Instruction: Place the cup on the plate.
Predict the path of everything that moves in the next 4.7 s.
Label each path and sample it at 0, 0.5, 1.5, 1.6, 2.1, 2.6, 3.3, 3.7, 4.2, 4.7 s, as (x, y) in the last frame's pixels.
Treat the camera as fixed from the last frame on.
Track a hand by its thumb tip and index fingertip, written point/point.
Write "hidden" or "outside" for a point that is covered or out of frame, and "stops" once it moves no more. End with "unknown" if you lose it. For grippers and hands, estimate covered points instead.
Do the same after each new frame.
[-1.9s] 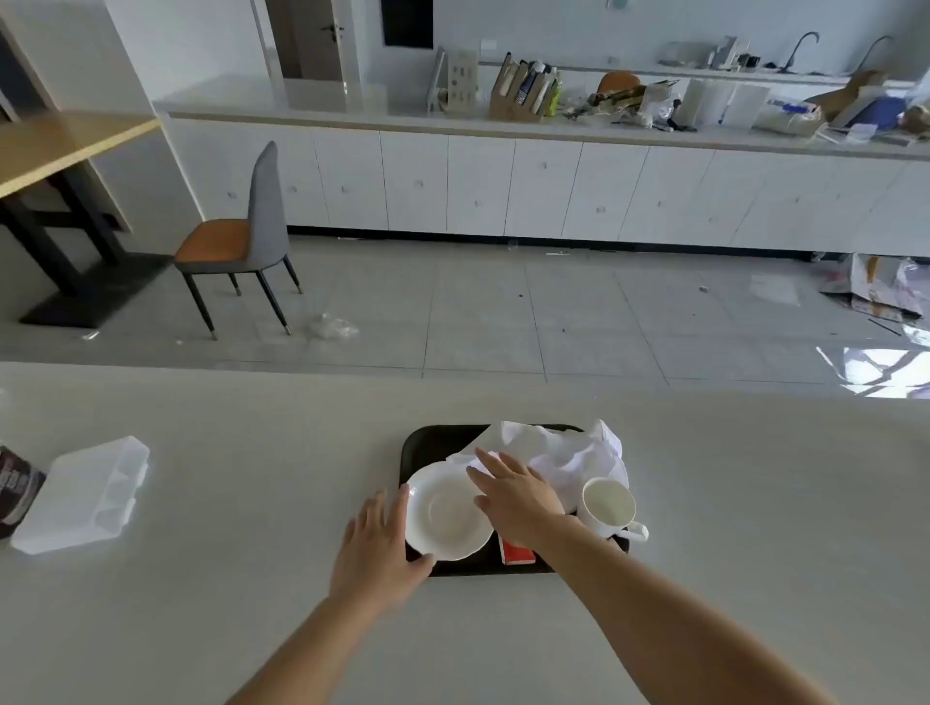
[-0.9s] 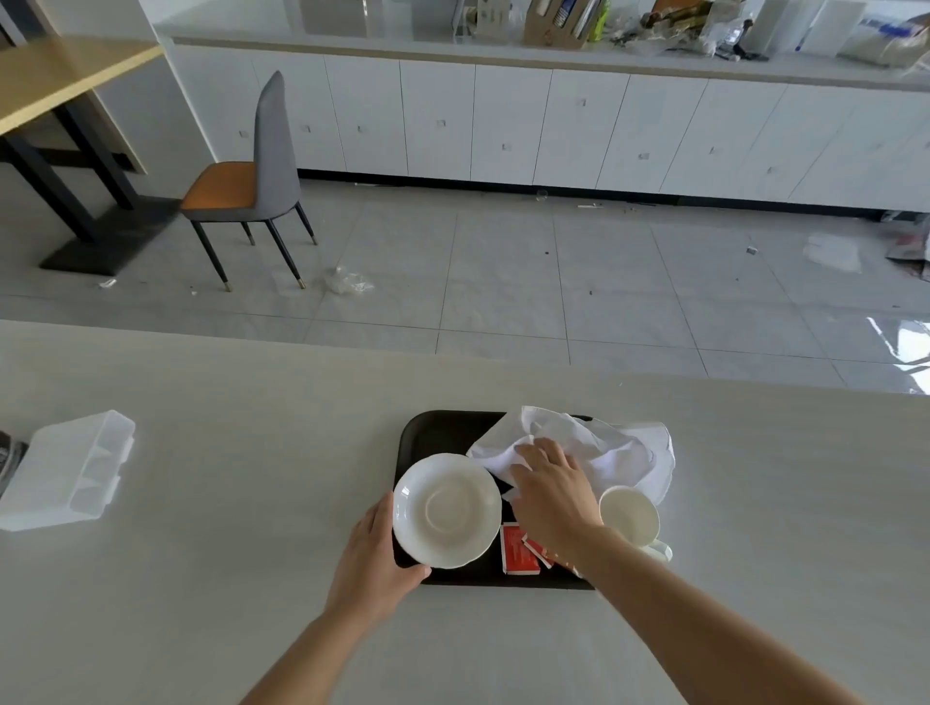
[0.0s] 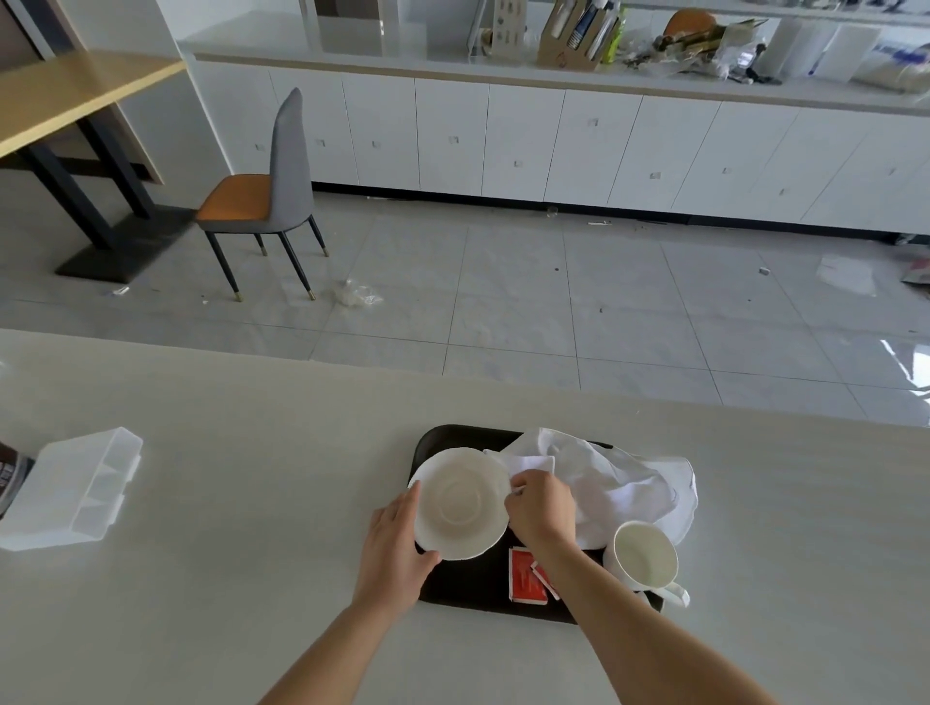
white saucer: (459, 503) (463, 485) stops
left hand: (436, 551)/(416, 479) (443, 559)/(409, 498) (418, 540)/(421, 480) (426, 540)/(422, 485) (444, 530)/(422, 476) (459, 539)/(424, 479) (443, 535)/(405, 494) (429, 571)/(396, 526) stops
right hand: (525, 509)/(513, 508) (524, 507)/(510, 509) (525, 508)/(509, 506) (521, 515)/(507, 505) (522, 518)/(507, 504) (510, 521)/(505, 508) (532, 505)/(532, 479) (716, 609)/(710, 580) (687, 594)/(681, 595) (683, 594)/(683, 624)

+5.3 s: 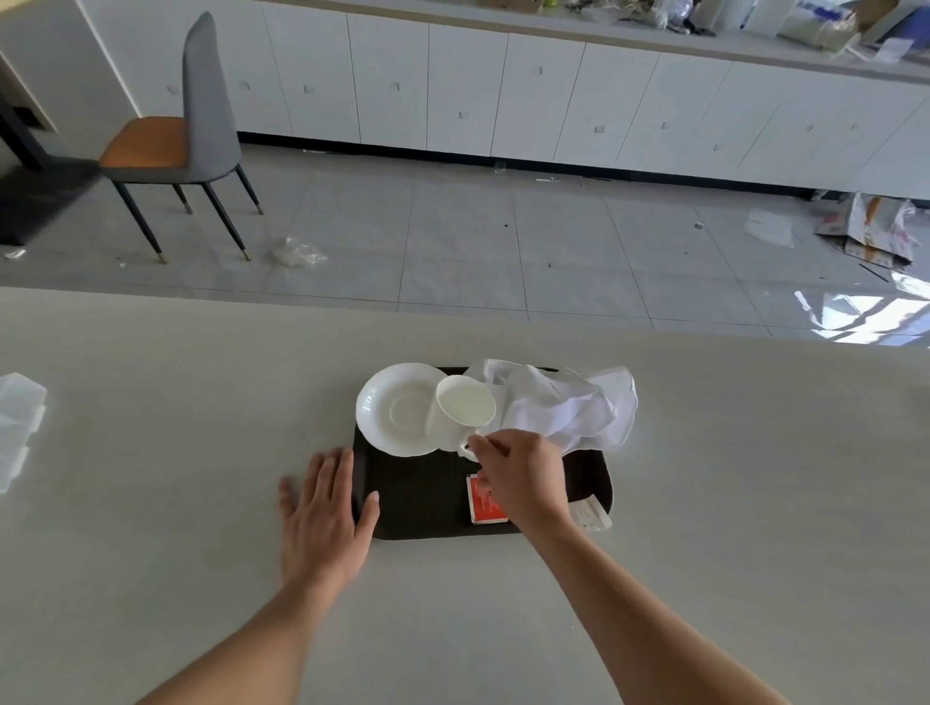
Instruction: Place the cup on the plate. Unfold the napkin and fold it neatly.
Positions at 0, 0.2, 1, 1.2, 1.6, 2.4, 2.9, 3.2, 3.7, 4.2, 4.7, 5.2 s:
white cup with handle: (461, 411) (432, 402) (406, 396) stops
white cloth napkin: (555, 404) (555, 404) (555, 404) (555, 404) (555, 404) (555, 404) (541, 410) (540, 411) (584, 393) (777, 444) (766, 544) (780, 592)
left hand: (369, 491)/(343, 456) (367, 490)/(343, 456) (366, 492)/(341, 456) (366, 492)/(341, 459) (366, 493)/(341, 457) (363, 489)/(339, 455) (523, 440)/(502, 429) (496, 447)/(514, 454) (531, 405)/(535, 387) (682, 441)/(690, 417) (695, 608)/(688, 581) (714, 610)/(696, 608)
right hand: (476, 435)/(485, 471) (443, 421)/(453, 456) (400, 422)/(413, 449) (397, 421)/(412, 448) (395, 420)/(406, 447) (522, 417)/(515, 427) (587, 408)/(616, 371) (621, 400)/(607, 396) (693, 376)/(689, 368) (913, 420)/(913, 423) (928, 559)/(923, 545) outside

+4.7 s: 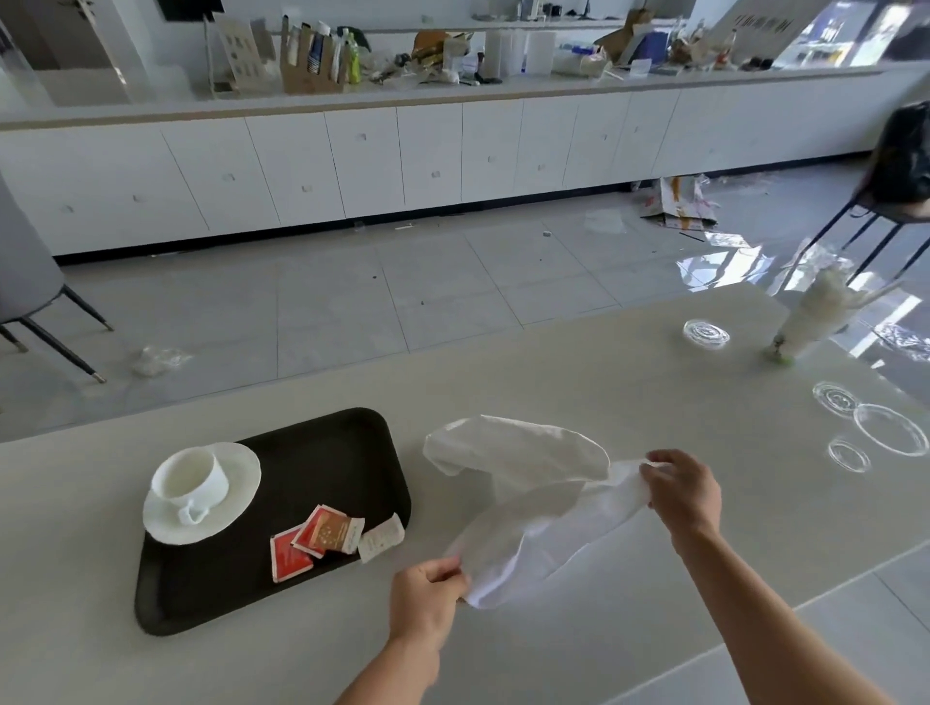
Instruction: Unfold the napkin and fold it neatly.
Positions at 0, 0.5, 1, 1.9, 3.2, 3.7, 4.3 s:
white cloth napkin: (538, 504) (564, 542) (579, 514) (525, 477) (574, 495) (558, 491) (558, 495)
left hand: (471, 586)/(467, 563) (486, 581)/(482, 585) (521, 451)/(515, 451) (435, 453)/(440, 454) (492, 589)/(485, 552) (491, 603)/(482, 579) (477, 620)/(464, 573)
right hand: (647, 472)/(645, 462) (674, 512)/(677, 495) (616, 453)/(617, 453) (593, 469)/(585, 445) (604, 440)/(593, 410) (598, 432)/(593, 403) (613, 377)/(621, 400)

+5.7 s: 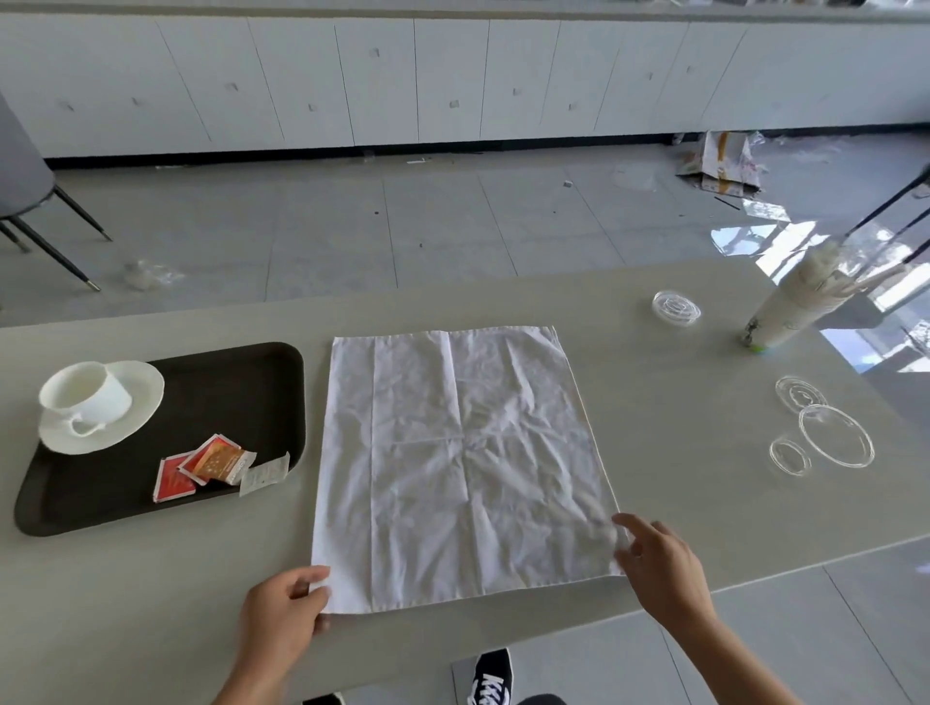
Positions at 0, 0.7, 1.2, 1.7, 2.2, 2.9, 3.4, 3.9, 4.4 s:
white cloth napkin: (462, 458) (460, 450) (455, 460) (458, 449) (452, 433) stops
left hand: (320, 604)/(328, 581) (309, 548)/(320, 539) (289, 540)/(289, 540) (302, 450)/(304, 451) (315, 385)/(320, 393) (327, 373)/(317, 363) (401, 462)/(376, 427) (390, 467)/(365, 437) (349, 509)/(320, 494)
right hand: (624, 557)/(611, 525) (650, 549)/(619, 528) (637, 524)/(650, 533) (609, 425)/(621, 439) (568, 366)/(582, 376) (554, 357)/(561, 365) (446, 430)/(452, 391) (539, 443)/(558, 408) (559, 450)/(576, 413)

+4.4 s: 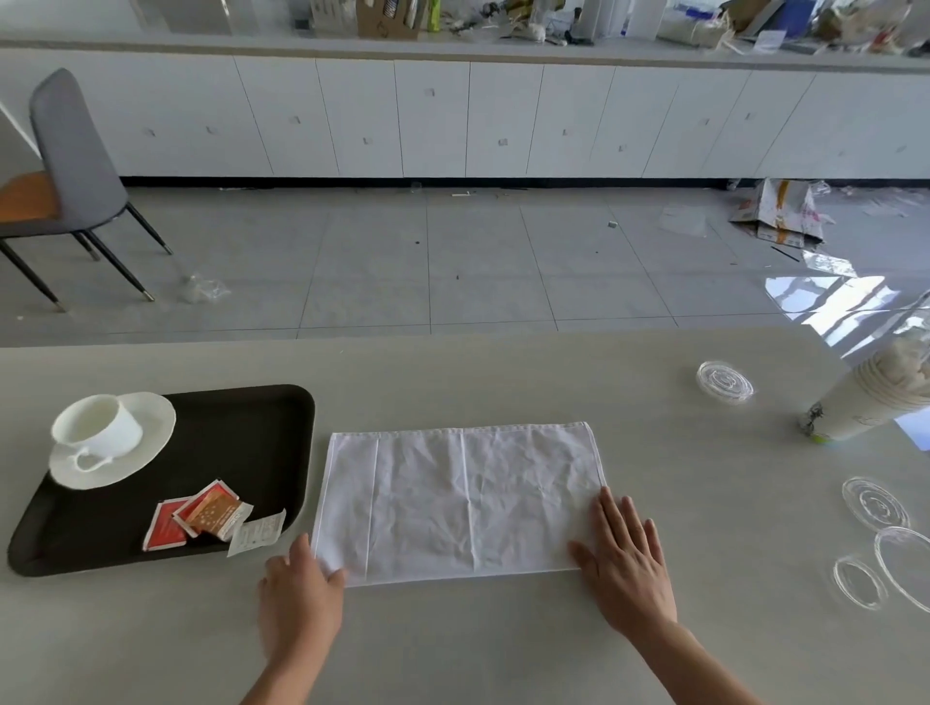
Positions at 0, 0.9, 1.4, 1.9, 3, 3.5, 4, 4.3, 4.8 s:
white cloth napkin: (465, 500) (472, 499) (508, 501) (516, 486) (531, 510) stops
left hand: (340, 584)/(311, 561) (359, 520)/(354, 517) (465, 510)/(467, 510) (534, 524)/(546, 509) (527, 488)/(511, 447) (532, 499)/(506, 452) (552, 583)/(520, 521) (528, 598)/(510, 534) (458, 595)/(462, 600)
right hand: (578, 542)/(602, 497) (569, 537)/(589, 498) (480, 424)/(474, 456) (518, 440)/(513, 420) (600, 487)/(598, 460) (567, 520)/(593, 474) (570, 513)/(597, 466) (557, 490)/(579, 445) (576, 605)/(582, 560)

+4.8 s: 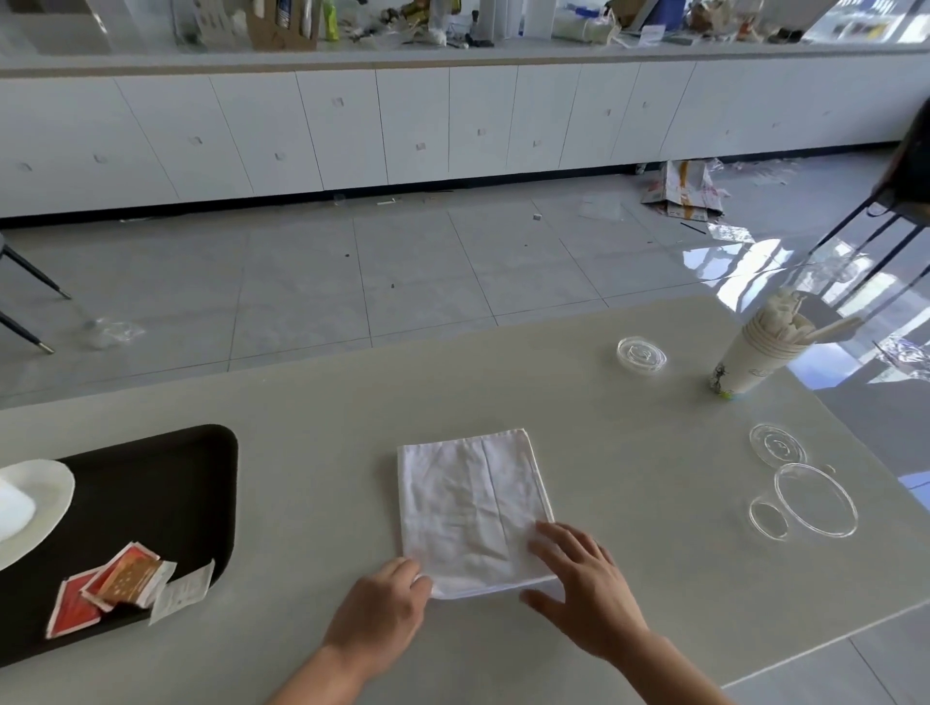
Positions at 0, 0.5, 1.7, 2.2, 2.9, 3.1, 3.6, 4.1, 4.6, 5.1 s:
white cloth napkin: (474, 512) (465, 540) (472, 558) (468, 559) (468, 559) (468, 559) (468, 561) (476, 562) (474, 559) (484, 561)
left hand: (407, 610)/(411, 613) (399, 601)/(408, 588) (391, 556)/(386, 547) (445, 570)/(433, 520) (448, 573)/(430, 520) (420, 587)/(388, 546) (405, 568)/(393, 606) (408, 583)/(389, 603) (413, 582)/(415, 594) (440, 566)/(436, 550)
right hand: (523, 594)/(527, 548) (544, 591)/(539, 578) (533, 521)/(534, 514) (487, 557)/(494, 507) (483, 565)/(508, 511) (490, 561)/(512, 505) (521, 596)/(535, 536) (458, 541)/(463, 519) (467, 546)/(466, 525) (526, 572)/(516, 549)

